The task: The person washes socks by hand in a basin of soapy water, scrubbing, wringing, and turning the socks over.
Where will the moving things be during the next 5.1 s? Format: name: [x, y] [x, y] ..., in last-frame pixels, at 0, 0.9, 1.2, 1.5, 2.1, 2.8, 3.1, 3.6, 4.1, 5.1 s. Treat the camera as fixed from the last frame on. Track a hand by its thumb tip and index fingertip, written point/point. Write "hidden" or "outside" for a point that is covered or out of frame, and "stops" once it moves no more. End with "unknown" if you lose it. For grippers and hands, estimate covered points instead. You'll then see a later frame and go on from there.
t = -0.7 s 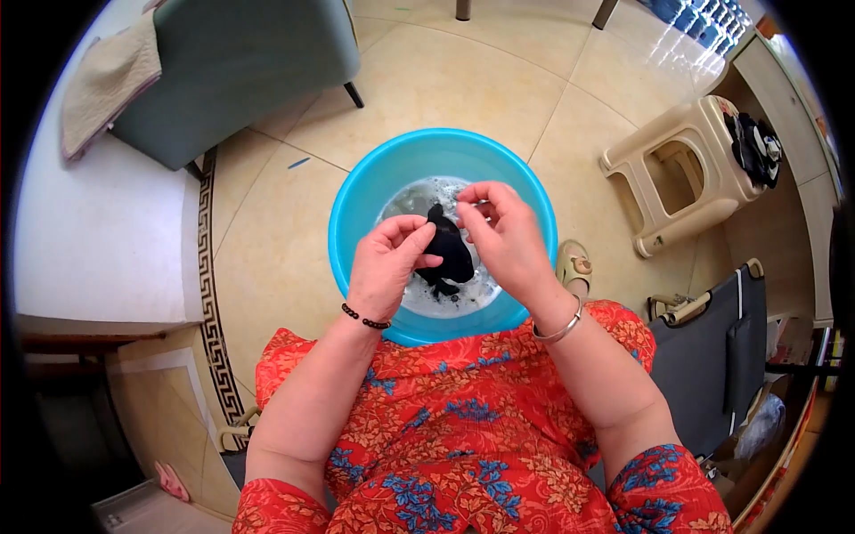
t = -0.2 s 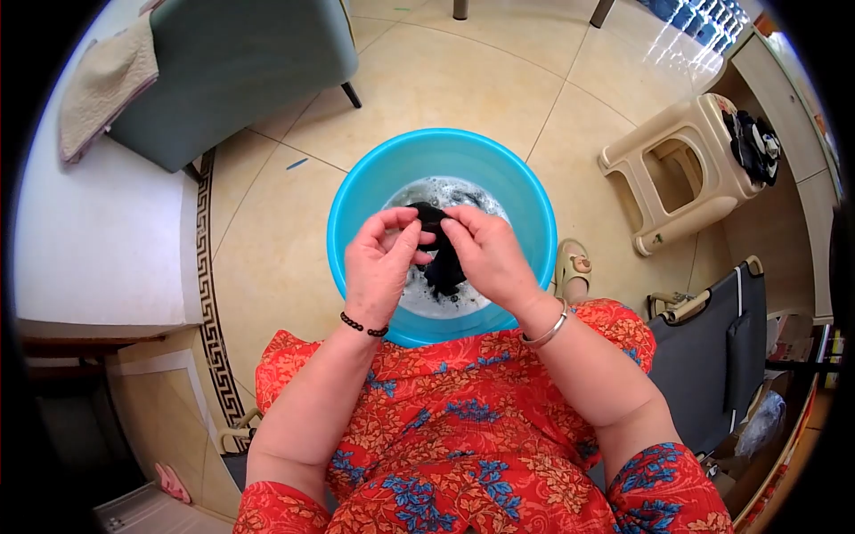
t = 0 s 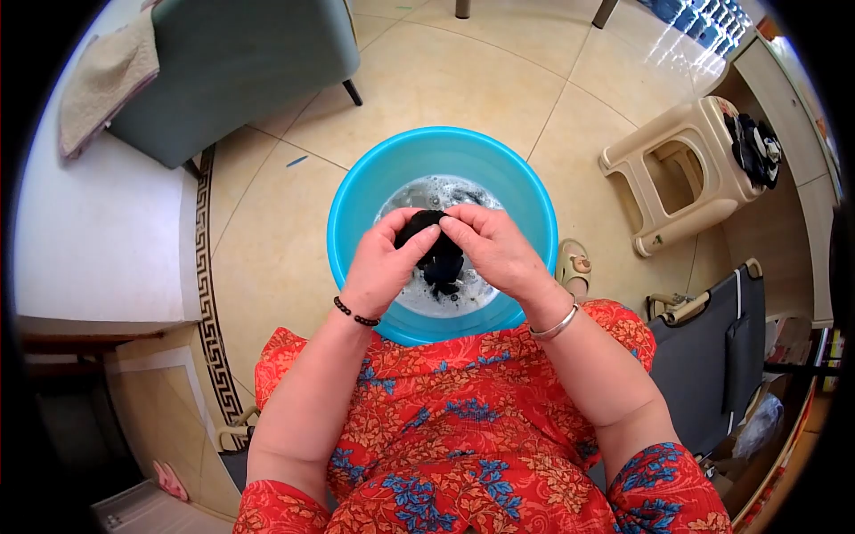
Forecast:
left hand: [429, 226]/[425, 214] [415, 217]/[431, 220] [405, 214]/[423, 217] [415, 214]/[438, 220] [417, 220]/[432, 229] [417, 220]/[437, 225] [414, 216]/[436, 222] [425, 229]/[434, 221] unknown
right hand: [447, 222]/[440, 225] [459, 207]/[460, 212] [440, 235]/[444, 236] [447, 215]/[441, 227] [456, 220]/[453, 225] [452, 227]/[454, 229] [446, 220]/[450, 224] [456, 212]/[450, 220] stops

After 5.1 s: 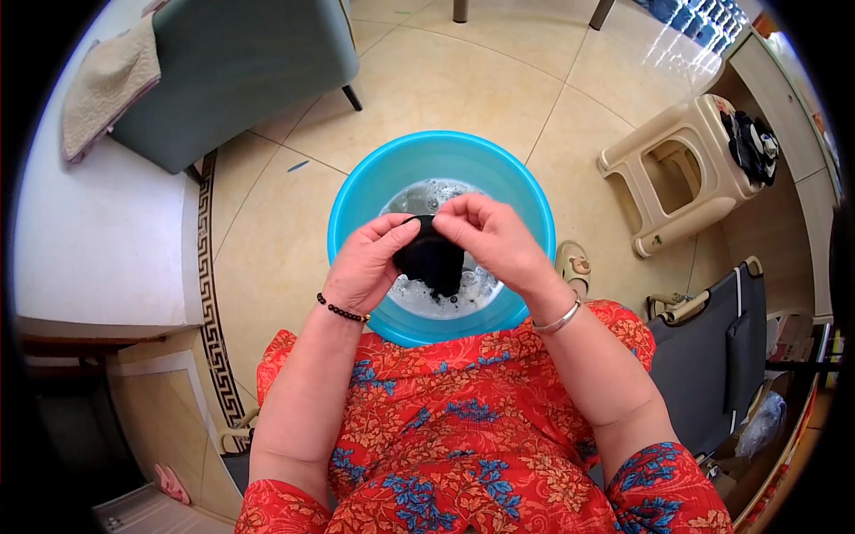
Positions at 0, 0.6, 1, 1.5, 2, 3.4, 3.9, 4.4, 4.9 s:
black sock: [432, 258] [441, 251] [431, 253] [436, 250] [434, 249] [433, 258] [446, 244] [432, 229] [426, 237]
right hand: [448, 213]/[444, 222] [459, 202]/[452, 219] [446, 213]/[445, 223] [449, 201]/[453, 210] [439, 226]/[443, 216] [436, 223]/[435, 225] [460, 218]/[455, 216] [430, 253]/[434, 242] [444, 228]/[448, 217]

